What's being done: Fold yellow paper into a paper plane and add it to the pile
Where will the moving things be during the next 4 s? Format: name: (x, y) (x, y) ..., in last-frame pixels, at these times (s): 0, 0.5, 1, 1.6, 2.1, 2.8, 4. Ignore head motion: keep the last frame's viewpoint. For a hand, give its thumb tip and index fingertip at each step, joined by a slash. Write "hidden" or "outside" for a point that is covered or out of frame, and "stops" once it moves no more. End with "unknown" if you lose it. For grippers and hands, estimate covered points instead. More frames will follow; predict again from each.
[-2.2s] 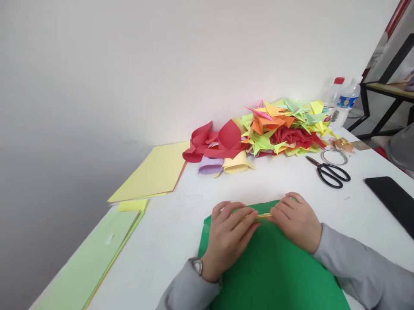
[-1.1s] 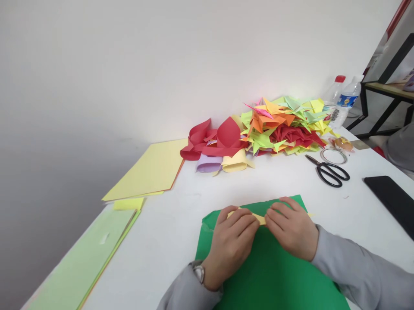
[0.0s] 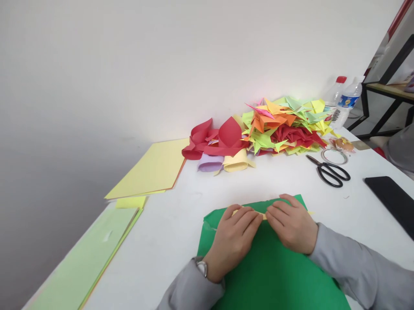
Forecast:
left hand: (257, 221)/(264, 219) (255, 221)/(266, 223) (253, 219)/(263, 223) (257, 220)/(264, 220) (256, 221)/(262, 225) (256, 219)/(263, 223) (249, 211)/(255, 214)
right hand: (272, 219)/(265, 220) (270, 222)/(268, 227) (266, 221)/(265, 219) (270, 218)/(268, 224) (269, 221)/(267, 227) (271, 219)/(268, 225) (272, 210)/(272, 216)

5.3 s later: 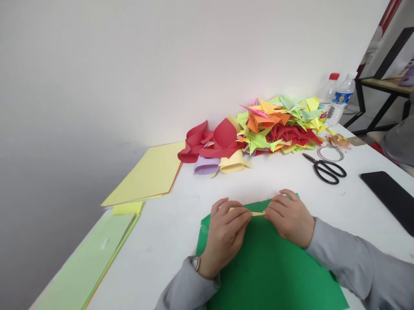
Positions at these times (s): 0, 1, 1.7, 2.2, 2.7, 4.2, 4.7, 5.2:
yellow folded paper plane: (257, 214) (257, 216) (255, 216) (253, 207) (252, 205) (242, 200) (233, 212) (231, 218)
left hand: (246, 214)/(255, 217) (250, 218)/(257, 220) (249, 216)/(249, 225) (241, 215)/(249, 218) (240, 210)/(240, 217) (237, 202)/(240, 194) (259, 220)/(256, 218) (259, 224)/(255, 226)
right hand: (268, 212)/(268, 217) (266, 216)/(266, 221) (268, 212)/(267, 217) (272, 200)/(269, 205) (271, 200)/(271, 203) (270, 205)/(269, 201) (260, 220)/(266, 229) (259, 228)/(272, 242)

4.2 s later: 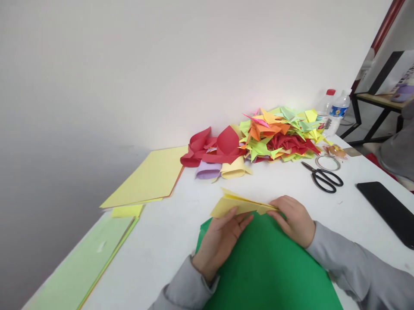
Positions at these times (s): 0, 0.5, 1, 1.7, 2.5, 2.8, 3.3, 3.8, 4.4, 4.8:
yellow folded paper plane: (243, 206) (234, 217) (232, 223) (230, 220) (229, 220) (231, 220) (236, 217) (240, 223) (242, 222) (244, 222)
left hand: (238, 208)/(241, 200) (259, 225)/(257, 224) (259, 229)/(255, 232) (257, 225)/(252, 223) (260, 227)/(253, 230) (259, 225)/(254, 228) (258, 222)/(253, 228) (264, 230)/(255, 241) (264, 231)/(255, 240) (263, 227)/(256, 242)
right hand: (270, 211)/(269, 208) (260, 226)/(266, 235) (259, 233)/(271, 248) (260, 230)/(269, 245) (258, 232)/(263, 244) (257, 232)/(263, 243) (256, 237)/(273, 250) (251, 249)/(271, 256) (252, 251)/(275, 255) (254, 247)/(277, 255)

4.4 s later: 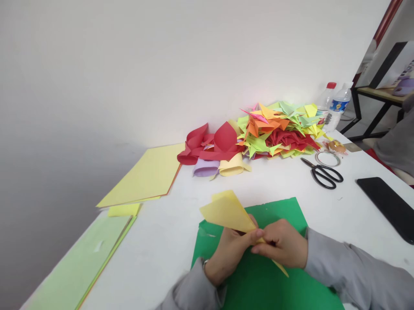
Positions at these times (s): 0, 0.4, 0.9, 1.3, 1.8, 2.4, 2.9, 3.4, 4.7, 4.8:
yellow folded paper plane: (241, 220) (243, 220) (244, 216) (243, 214) (234, 208) (224, 203) (219, 201) (219, 200) (216, 200) (214, 199)
left hand: (264, 230)/(254, 238) (262, 225)/(255, 240) (259, 219)/(251, 247) (259, 221)/(251, 246) (249, 214)/(243, 241) (239, 204)/(237, 229) unknown
right hand: (252, 250)/(275, 252) (253, 245)/(277, 252) (253, 244)/(276, 251) (253, 242)/(277, 245) (253, 244)/(280, 245) (259, 222)/(273, 249) (256, 223)/(265, 240) (258, 226)/(263, 239) stops

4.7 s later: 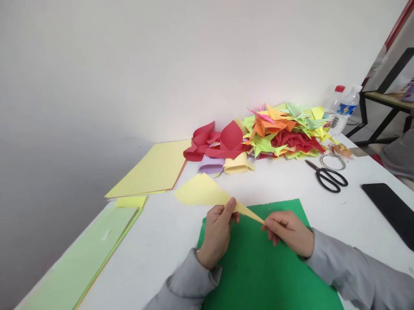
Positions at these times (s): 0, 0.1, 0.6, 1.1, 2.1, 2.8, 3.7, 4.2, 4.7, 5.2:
yellow folded paper plane: (221, 196) (220, 196) (236, 203) (260, 214) (277, 228) (259, 206) (254, 211) (250, 212) (248, 210) (246, 212)
left hand: (234, 196)/(234, 217) (233, 196)/(233, 216) (251, 209)/(246, 234) (264, 225)/(266, 229) (285, 259)/(279, 248) (267, 230)/(264, 237) (251, 228)/(250, 235) (247, 228)/(246, 232) (242, 221)/(246, 230) (237, 218)/(235, 227)
right hand: (263, 221)/(263, 235) (263, 222)/(263, 236) (263, 225)/(267, 238) (260, 236)/(269, 236) (273, 204)/(279, 188) (281, 207)/(267, 208) (262, 214)/(256, 218) (251, 223)/(254, 221) (250, 224)/(252, 225) (251, 220)/(253, 226)

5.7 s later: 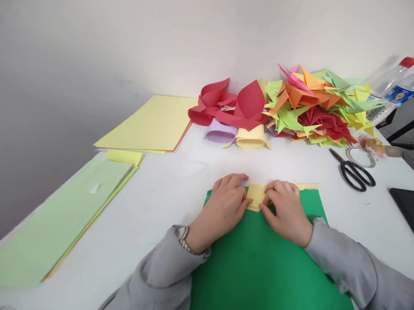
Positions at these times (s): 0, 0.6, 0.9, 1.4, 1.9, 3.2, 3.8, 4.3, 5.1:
yellow folded paper plane: (258, 194) (261, 193) (273, 183) (276, 179) (276, 182) (279, 181) (279, 181) (279, 179) (285, 177)
left hand: (246, 197)/(241, 206) (267, 232)/(267, 214) (285, 231)/(276, 202) (285, 231)/(280, 201) (280, 231)/(276, 202) (288, 232)/(282, 201) (279, 215)/(272, 195) (270, 192)/(276, 191) (275, 190)/(277, 198)
right hand: (262, 204)/(266, 208) (264, 203)/(266, 208) (277, 192)/(279, 197) (282, 189)/(283, 193) (284, 190)/(281, 187) (287, 192)/(280, 194) (285, 200)/(278, 197) (283, 193)/(278, 188) (283, 194)/(278, 198)

